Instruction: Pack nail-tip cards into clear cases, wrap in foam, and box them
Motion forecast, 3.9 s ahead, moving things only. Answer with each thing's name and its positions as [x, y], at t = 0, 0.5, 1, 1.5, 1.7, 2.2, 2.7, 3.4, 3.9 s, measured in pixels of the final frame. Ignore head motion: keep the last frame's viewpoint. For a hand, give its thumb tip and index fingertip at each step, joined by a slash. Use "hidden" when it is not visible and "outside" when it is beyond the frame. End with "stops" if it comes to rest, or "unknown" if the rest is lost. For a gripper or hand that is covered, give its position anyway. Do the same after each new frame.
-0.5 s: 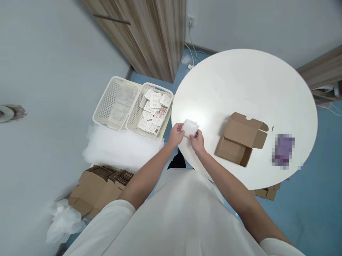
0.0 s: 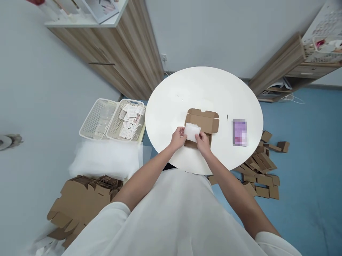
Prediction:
brown cardboard mailer box: [201, 126] [201, 126] [201, 126] [201, 126] [200, 128] [200, 139] [200, 142] [198, 143] [197, 143]
white foam-wrapped case: [192, 132] [197, 139] [198, 140] [197, 140] [197, 140] [197, 140] hidden hidden hidden
left hand: [186, 135]/[185, 129] [192, 143]/[193, 138] [193, 140]/[193, 136] [179, 118]/[184, 123] [180, 119]/[188, 123] [179, 139]/[186, 135] [191, 141]/[192, 139] [186, 146]/[184, 138] [184, 157]/[184, 142]
right hand: [196, 134]/[195, 132] [202, 142]/[203, 138] [205, 141]/[204, 136] [228, 122]/[216, 124] [223, 120]/[212, 120] [225, 133]/[211, 133] [216, 141]/[210, 141] [207, 158]/[207, 148] [207, 163]/[215, 148]

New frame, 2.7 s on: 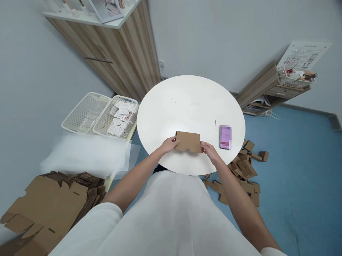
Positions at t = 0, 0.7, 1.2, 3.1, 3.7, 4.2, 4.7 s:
brown cardboard mailer box: [188, 142] [186, 144] [185, 144] [189, 140] [188, 141] [188, 141] [181, 152]
left hand: [180, 140]/[181, 139] [175, 146]/[174, 138] [172, 157]/[173, 142] [178, 133]/[179, 136] [177, 136]/[175, 133] [176, 140]/[176, 136] [169, 158]/[169, 152]
right hand: [203, 142]/[198, 142] [194, 158]/[195, 149] [194, 163]/[202, 149] [203, 139]/[201, 137] [202, 144]/[201, 138] [201, 148]/[201, 140] [187, 166]/[191, 157]

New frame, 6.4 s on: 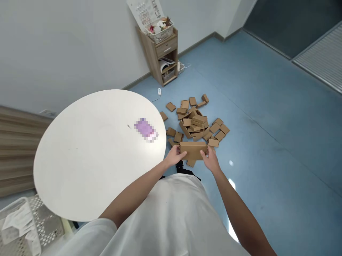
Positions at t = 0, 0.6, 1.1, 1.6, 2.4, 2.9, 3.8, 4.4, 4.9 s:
card of purple nail tips: hidden hidden hidden hidden hidden hidden [20, 230] outside outside
left hand: [186, 152]/[181, 146] [177, 156]/[176, 149] [108, 192]/[108, 184] [77, 238]/[82, 228] outside outside [24, 232]/[17, 229] outside outside
right hand: [200, 153]/[202, 147] [190, 152]/[194, 141] [124, 174]/[127, 163] [85, 219]/[91, 210] outside outside [27, 228]/[22, 221] outside outside

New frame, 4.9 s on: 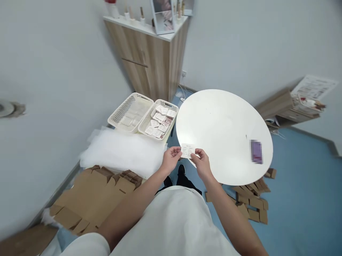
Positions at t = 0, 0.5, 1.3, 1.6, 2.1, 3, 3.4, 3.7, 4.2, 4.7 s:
card of purple nail tips: [188, 151] [228, 164] [246, 159] [244, 158] [245, 165] [242, 162] [231, 156] [216, 144] [190, 137] [187, 135]
left hand: [182, 152]/[181, 149] [225, 165]/[221, 161] [251, 169]/[249, 163] [247, 161]/[244, 159] [244, 161]/[242, 161] [241, 171]/[240, 155] [227, 162]/[228, 148] [212, 149]/[213, 140] [186, 142]/[187, 134] [184, 141]/[183, 133]
right hand: [193, 154]/[194, 152] [240, 169]/[237, 169] [255, 163]/[251, 163] [251, 166]/[247, 162] [252, 176]/[257, 162] [250, 171]/[250, 156] [238, 164]/[238, 152] [220, 152]/[222, 142] [194, 142]/[195, 135] [192, 139]/[194, 135]

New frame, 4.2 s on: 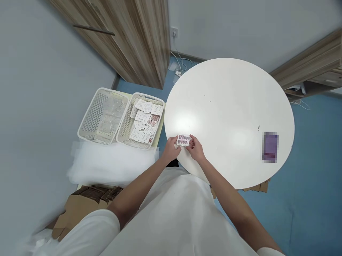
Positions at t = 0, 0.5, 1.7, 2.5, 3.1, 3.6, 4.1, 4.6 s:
card of purple nail tips: [183, 140] [180, 137] [177, 125] stops
left hand: [179, 148]/[179, 136] [176, 145]/[175, 135] [172, 134]/[173, 124] [179, 166]/[179, 160] [170, 202]/[169, 187] [142, 212]/[143, 196] [120, 177]/[120, 166] [114, 128]/[111, 122]
right hand: [188, 147]/[189, 136] [185, 144]/[189, 136] [181, 135]/[185, 126] [210, 172]/[208, 165] [195, 185]/[194, 178] [164, 196]/[164, 189] [132, 157]/[134, 153] [118, 116]/[117, 113]

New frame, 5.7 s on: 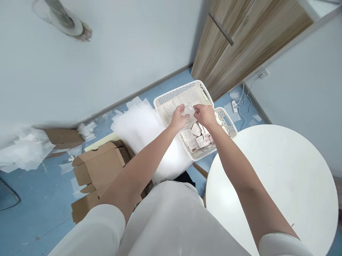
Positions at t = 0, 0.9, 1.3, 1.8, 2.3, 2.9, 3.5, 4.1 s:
clear plastic case: [189, 111] [217, 243] outside outside outside outside outside outside
left hand: [188, 116]/[184, 104] [209, 244]/[209, 220] [246, 255]/[238, 230] outside outside/[270, 246] outside outside outside
right hand: [197, 113]/[193, 109] outside/[241, 240] outside outside outside outside outside outside

